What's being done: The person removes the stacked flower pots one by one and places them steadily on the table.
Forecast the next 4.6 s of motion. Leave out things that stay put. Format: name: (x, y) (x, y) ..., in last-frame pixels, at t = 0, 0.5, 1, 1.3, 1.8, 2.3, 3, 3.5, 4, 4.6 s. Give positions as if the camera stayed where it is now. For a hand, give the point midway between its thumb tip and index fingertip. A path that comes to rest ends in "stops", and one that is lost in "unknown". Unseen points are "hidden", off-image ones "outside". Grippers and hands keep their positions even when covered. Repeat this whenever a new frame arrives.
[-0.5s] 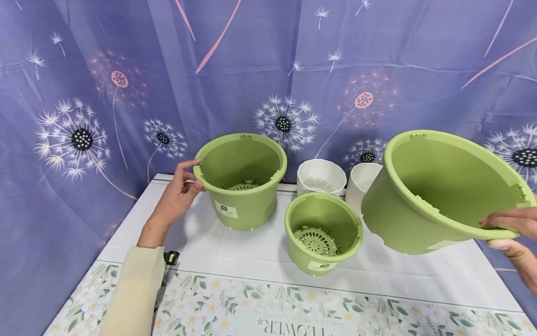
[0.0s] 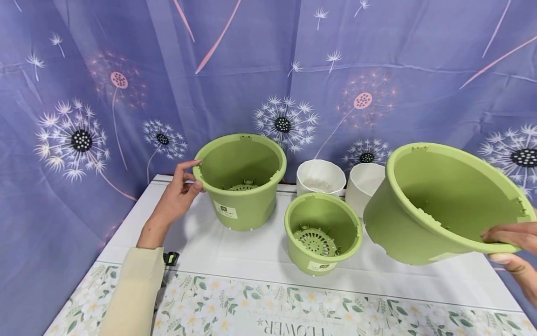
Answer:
medium green plastic flower pot: (441, 205) (435, 219) (421, 229) (420, 231) (418, 234) (414, 237) stops
right hand: (493, 242) (481, 256) (460, 259) (459, 264) (456, 267) (451, 271) (450, 271) (441, 264) (444, 262) (456, 254)

